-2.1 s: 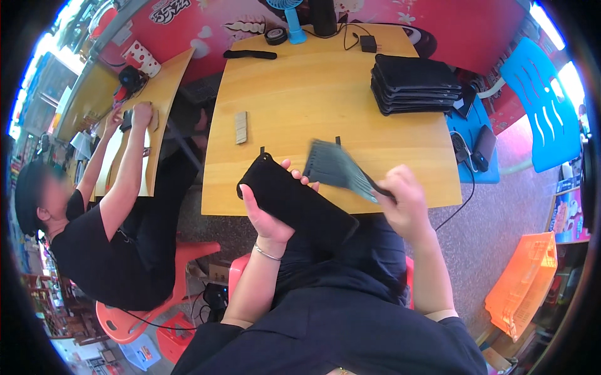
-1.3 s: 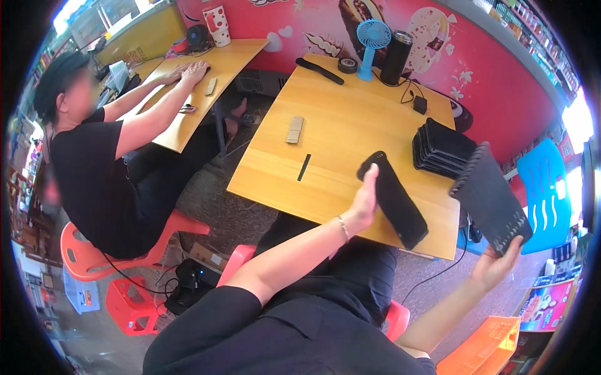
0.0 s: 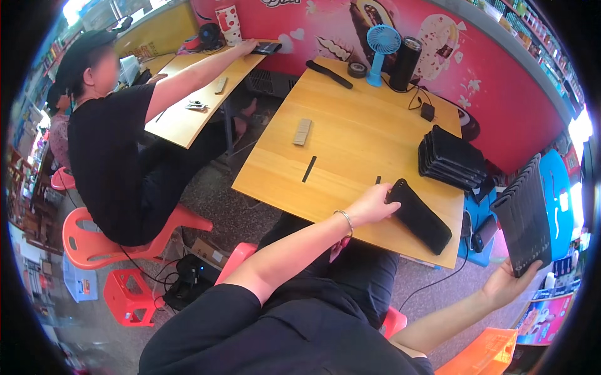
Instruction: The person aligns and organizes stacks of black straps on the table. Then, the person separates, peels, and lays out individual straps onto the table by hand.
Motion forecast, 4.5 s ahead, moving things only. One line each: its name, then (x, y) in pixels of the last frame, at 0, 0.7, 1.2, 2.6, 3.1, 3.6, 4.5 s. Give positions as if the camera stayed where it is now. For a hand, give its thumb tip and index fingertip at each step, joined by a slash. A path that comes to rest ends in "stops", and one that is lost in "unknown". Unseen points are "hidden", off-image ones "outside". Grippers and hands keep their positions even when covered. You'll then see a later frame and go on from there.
stack of gray printed strap sheets: (524, 217) (461, 225) (442, 236) (462, 145) (459, 148) stops
left hand: (403, 202)/(395, 188) (380, 179)/(402, 182) (387, 218)/(395, 205) (443, 125)/(437, 113) (441, 131)/(435, 117) stops
right hand: (541, 260)/(541, 247) (516, 239)/(521, 226) (495, 235)/(497, 225) (495, 154)/(493, 153) (490, 157)/(490, 155) stops

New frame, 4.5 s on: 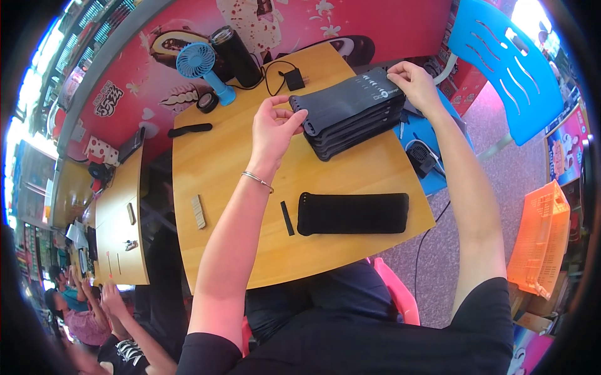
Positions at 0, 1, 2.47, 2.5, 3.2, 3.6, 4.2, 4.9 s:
stack of black strap sheets: (353, 214) (353, 214) (353, 214) (353, 214) (329, 229) (337, 231) (377, 185) (377, 185)
narrow bundle of black straps: (190, 129) (190, 129) (190, 129) (190, 129) (190, 129) (190, 129) (189, 132) (164, 149)
right hand: (392, 73)/(394, 70) (392, 75)/(393, 70) (381, 177)/(385, 154) (376, 197)/(380, 172) (334, 247)/(335, 212) (361, 256)/(345, 224) (340, 233)/(333, 214) (328, 237)/(326, 221)

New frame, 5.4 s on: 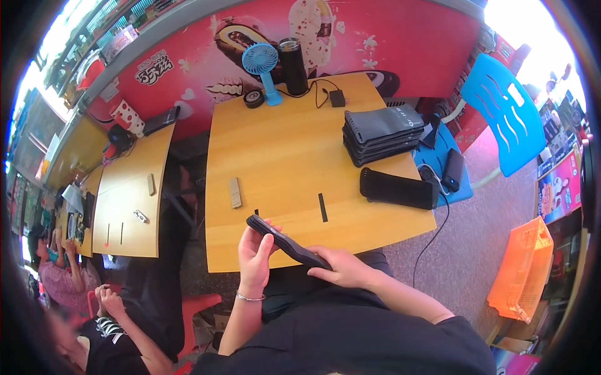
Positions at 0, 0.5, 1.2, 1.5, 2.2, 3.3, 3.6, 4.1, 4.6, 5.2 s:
narrow bundle of black straps: (287, 245) (289, 235) (279, 226) (302, 223) (310, 229) (298, 225) (297, 228) (292, 220) (292, 212) (292, 210)
left hand: (272, 233)/(271, 218) (272, 217)/(270, 206) (267, 200)/(265, 192) (285, 202)/(284, 190) (309, 229)/(298, 208) (303, 233)/(296, 217) (296, 233)/(294, 216) (300, 235)/(292, 218) (302, 230)/(295, 214) (296, 230)/(293, 207)
right hand: (312, 271)/(308, 248) (331, 250)/(330, 239) (353, 221)/(352, 215) (331, 239)/(329, 220) (312, 215)/(305, 195) (315, 221)/(301, 209) (312, 224)/(300, 215) (307, 226)/(297, 211) (307, 224)/(309, 214) (299, 231)/(297, 224)

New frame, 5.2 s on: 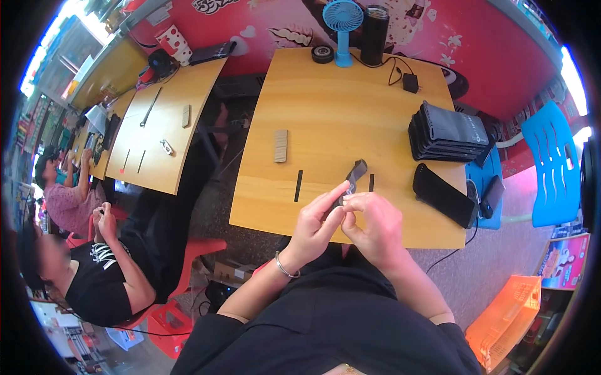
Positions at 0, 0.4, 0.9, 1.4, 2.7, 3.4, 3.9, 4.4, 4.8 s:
narrow bundle of black straps: (349, 186) (350, 184) (347, 184) (340, 181) (326, 170) (303, 220) (234, 179) (234, 175) (237, 174)
single black strap with logo: hidden hidden hidden hidden hidden (397, 139) (316, 67) (300, 103) (300, 103)
small tan segmented block: (280, 146) (280, 146) (280, 146) (280, 146) (280, 146) (280, 146) (280, 146) (280, 146) (253, 138)
left hand: (344, 208)/(347, 181) (341, 208)/(346, 178) (343, 210)/(339, 171) (345, 209)/(337, 170) (325, 203)/(345, 197) (260, 248)/(284, 258) (227, 207)/(248, 211) (229, 201)/(249, 203) (231, 200)/(253, 203)
right hand: (349, 211)/(354, 204) (352, 210)/(353, 202) (351, 208)/(352, 201) (368, 183)/(365, 183) (330, 231)/(325, 214) (450, 79)/(438, 72) (334, 66)/(333, 58) (292, 150)/(287, 132) (264, 155)/(259, 136)

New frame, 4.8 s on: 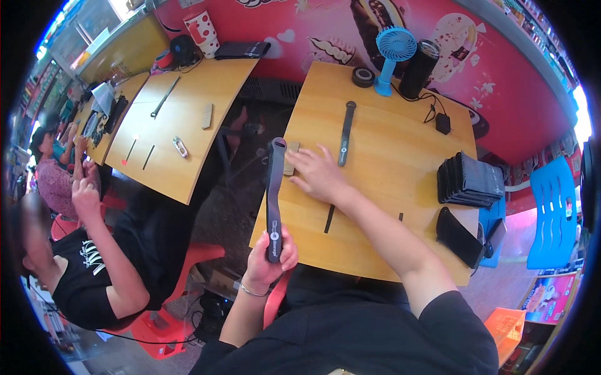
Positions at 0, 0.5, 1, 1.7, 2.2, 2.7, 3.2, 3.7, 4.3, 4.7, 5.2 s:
narrow bundle of black straps: (273, 199) (284, 196) (303, 196) (319, 210) (321, 217) (333, 186) (342, 184) (349, 189) (350, 183) (363, 195) (371, 228)
single black strap with logo: (347, 133) (331, 136) (344, 163) stops
left hand: (264, 227)/(288, 233) (275, 222)/(298, 228) (304, 216)/(327, 214) (340, 231)/(345, 223) (345, 232)/(342, 211) (363, 242)/(358, 208) (358, 242)/(367, 229) (364, 245)/(373, 229) (363, 241)/(371, 216) (360, 242)/(363, 208) (357, 239)/(369, 217)
right hand: (295, 177)/(292, 154) (312, 175)/(327, 148) (346, 241)/(345, 227) (363, 254)/(366, 246) (367, 248)/(370, 241) (367, 243)/(375, 237) (368, 243)/(372, 236) (364, 250)/(366, 240) (367, 240)/(369, 235) (370, 242)/(372, 233) (373, 243)/(373, 235)

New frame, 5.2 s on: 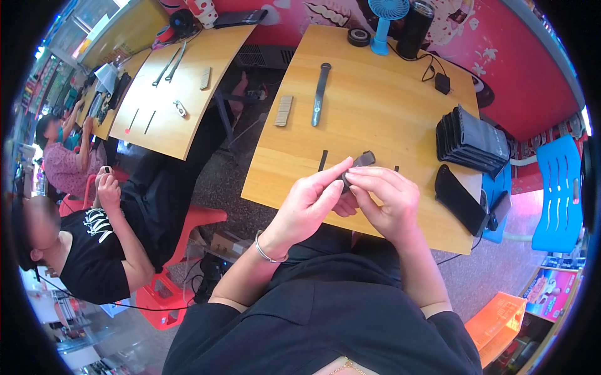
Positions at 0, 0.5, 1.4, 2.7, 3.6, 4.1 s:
left hand: (340, 179)/(354, 159) (338, 183)/(353, 163) (338, 189)/(350, 168) (349, 180)/(349, 148) (332, 192)/(331, 161) (344, 207)/(340, 168)
right hand: (357, 185)/(356, 175) (355, 189)/(354, 177) (350, 188)/(352, 184) (351, 187)/(352, 172) (386, 174)/(392, 153) (364, 190)/(359, 176)

